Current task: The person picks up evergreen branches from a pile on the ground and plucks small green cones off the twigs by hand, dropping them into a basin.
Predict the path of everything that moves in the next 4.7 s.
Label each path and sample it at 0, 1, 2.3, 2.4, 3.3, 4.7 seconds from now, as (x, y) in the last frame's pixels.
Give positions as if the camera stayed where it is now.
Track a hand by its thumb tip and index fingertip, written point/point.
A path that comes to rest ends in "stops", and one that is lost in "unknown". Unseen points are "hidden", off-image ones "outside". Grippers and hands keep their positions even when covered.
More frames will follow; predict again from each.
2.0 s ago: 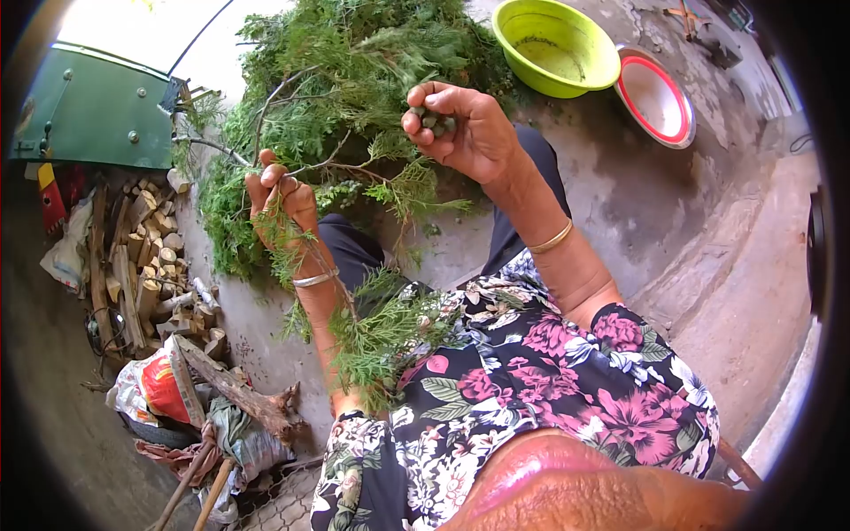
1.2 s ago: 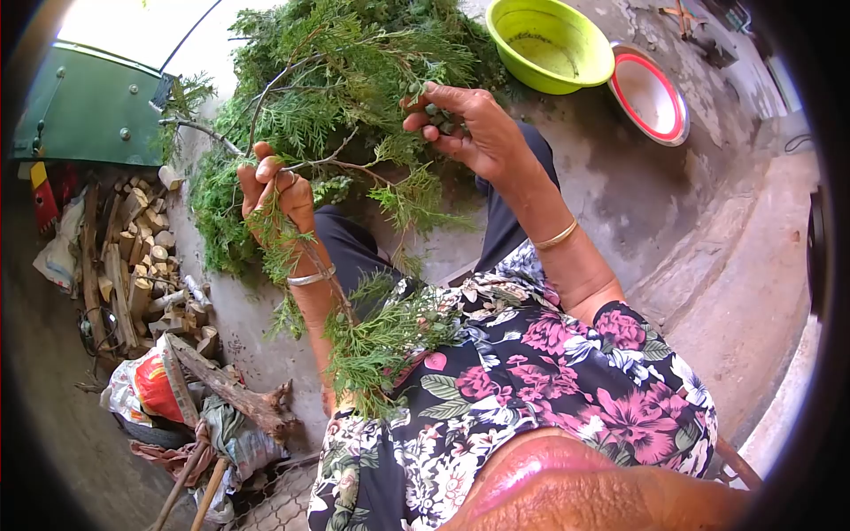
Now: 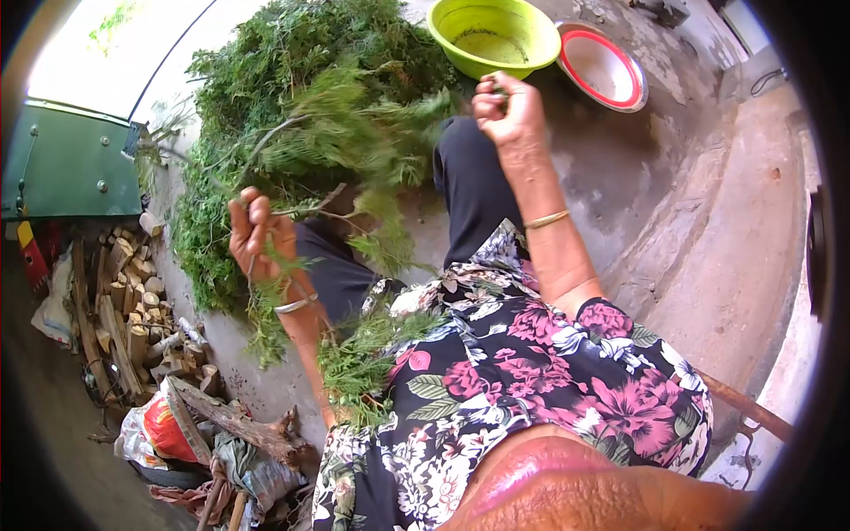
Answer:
forked evergreen branch: (299, 210) (273, 199) (268, 196) (267, 195) (259, 229) (255, 219)
left hand: (227, 209)/(244, 196) (200, 213)/(213, 197) (198, 208)/(208, 195) (197, 206)/(208, 193) (180, 199)/(183, 201) (198, 215)/(211, 199)
right hand: (493, 70)/(490, 76) (389, 121)/(385, 122) (389, 149)/(379, 153) (387, 147)/(378, 156) (412, 119)/(404, 126) (341, 183)/(337, 183)

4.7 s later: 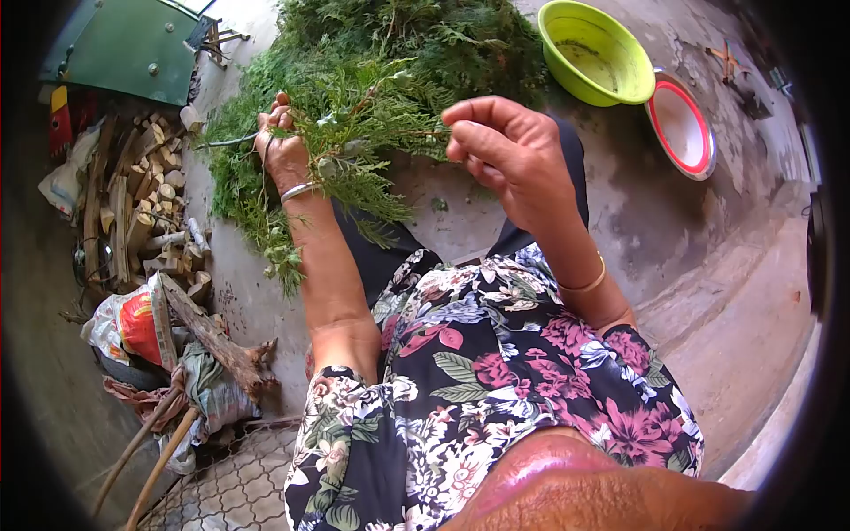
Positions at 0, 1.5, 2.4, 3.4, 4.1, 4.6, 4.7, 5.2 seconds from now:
forked evergreen branch: (329, 133) (366, 149) (326, 149) (353, 163) (354, 169) (353, 176) (350, 160) (351, 159)
left hand: (258, 114)/(279, 103) (284, 112)/(299, 102) (293, 155)/(308, 137) (294, 153)/(308, 160) (290, 147)/(297, 148) (285, 147)/(309, 138) stops
right hand: (461, 123)/(452, 123) (482, 165)/(475, 172) (463, 183)/(452, 181) (424, 157)/(427, 170) (430, 202)/(437, 213) (423, 220)/(418, 215) (432, 224)/(418, 206) (448, 174)/(447, 188)

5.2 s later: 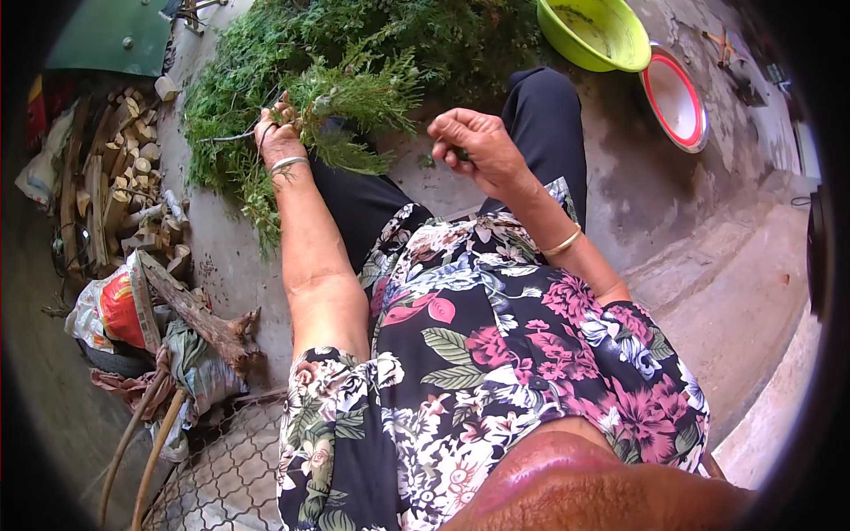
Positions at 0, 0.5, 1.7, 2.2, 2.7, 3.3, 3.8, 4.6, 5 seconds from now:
forked evergreen branch: (332, 113) (327, 114) (331, 109) (343, 110) (343, 109) (348, 107) (347, 108) stops
handful of small green cones: (460, 154) (418, 124) hidden hidden hidden (486, 130) (483, 141) hidden hidden
left hand: (257, 107)/(282, 95) (266, 102)/(289, 92) (275, 100)/(288, 92) (272, 100)/(292, 90) (271, 100)/(288, 95) (282, 94)/(288, 94) stops
right hand: (443, 121)/(441, 136) (393, 100)/(394, 101) (471, 148)/(443, 92) (460, 108)/(455, 104) (435, 91)/(434, 90) (475, 88)/(465, 104) (463, 112)/(467, 124) (426, 104)/(423, 101) (436, 126)/(436, 127)

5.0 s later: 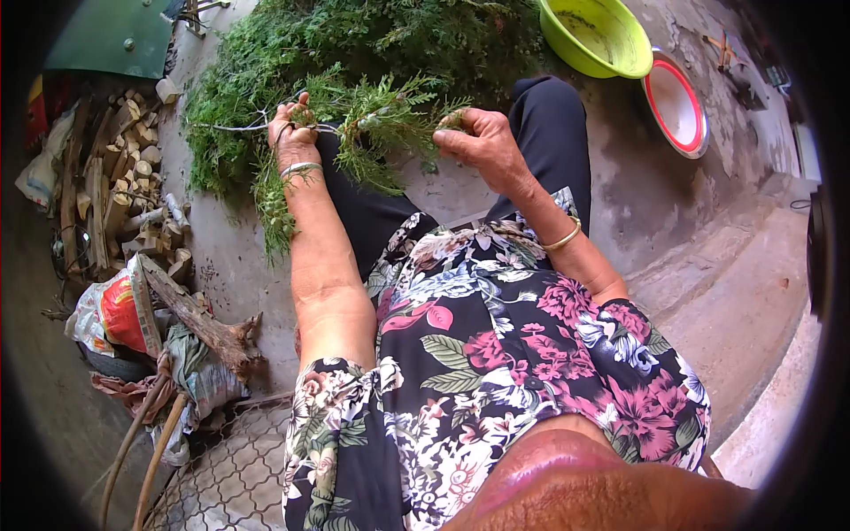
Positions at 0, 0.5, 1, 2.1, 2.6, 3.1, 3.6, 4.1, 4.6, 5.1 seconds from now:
handful of small green cones: hidden hidden (467, 144) (532, 104) hidden hidden hidden hidden hidden hidden
right hand: (439, 137)/(439, 137) (432, 181)/(440, 185) (436, 149)/(445, 150) (535, 81)/(529, 84) (512, 72)/(498, 77) (386, 142)/(386, 115) (408, 153)/(400, 149) (418, 155)/(407, 158) (370, 133)/(375, 125) (385, 142)/(390, 155)

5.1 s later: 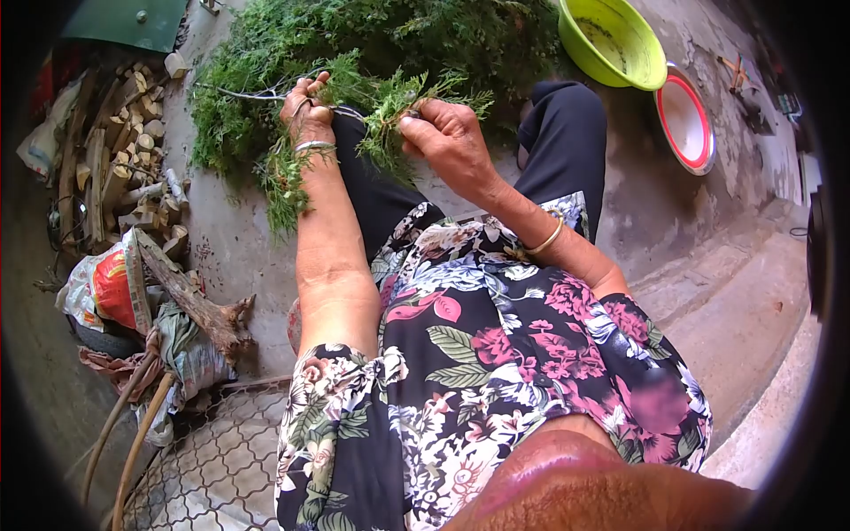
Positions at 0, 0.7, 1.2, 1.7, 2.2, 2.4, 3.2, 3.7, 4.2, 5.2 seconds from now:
handful of small green cones: hidden (459, 156) hidden hidden hidden (477, 135) (455, 143) (443, 147) (446, 167) hidden
left hand: (301, 77)/(306, 80) (297, 77)/(304, 79) (298, 77)/(303, 79) (300, 76)/(305, 78) (295, 77)/(304, 78) (288, 80)/(300, 78) (284, 79)/(298, 76) (285, 77)/(299, 75) (288, 76)/(300, 75) (295, 72)/(306, 72)
right hand: (406, 125)/(409, 139) (449, 125)/(437, 142) (415, 123)/(420, 116) (427, 138)/(428, 144) (458, 141)/(455, 141) (477, 120)/(466, 123) (412, 155)/(411, 136) (423, 161)/(433, 155) (449, 177)/(439, 169) (409, 150)/(411, 129)

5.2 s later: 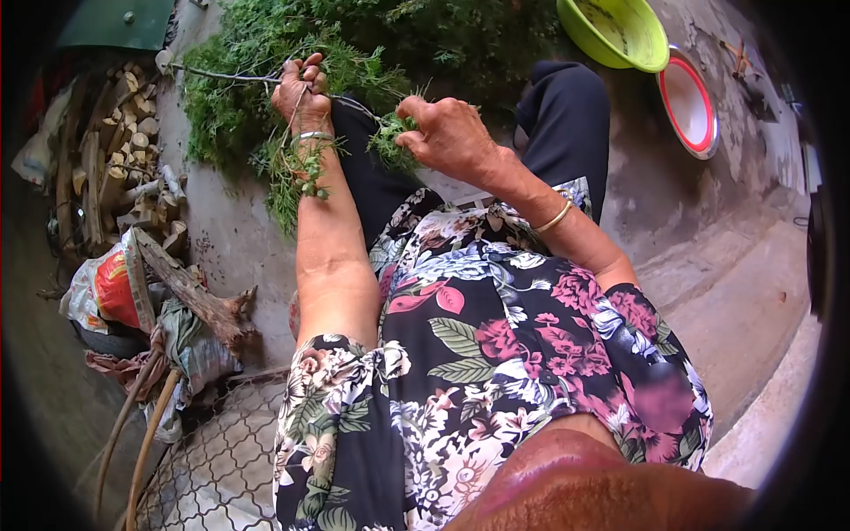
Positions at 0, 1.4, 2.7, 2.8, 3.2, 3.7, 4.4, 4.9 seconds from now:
forked evergreen branch: (345, 100) (349, 100) (357, 100) (360, 100) (361, 108) (348, 115) (349, 114) (350, 100)
handful of small green cones: hidden (449, 138) hidden hidden (492, 135) (505, 132) (510, 129) (513, 126)
right hand: (404, 136)/(406, 115) (431, 125)/(414, 118) (451, 128)/(455, 129) (455, 129)/(457, 128) (496, 105)/(470, 111) (492, 97)/(484, 109) (437, 150)/(447, 161) (509, 96)/(496, 101)

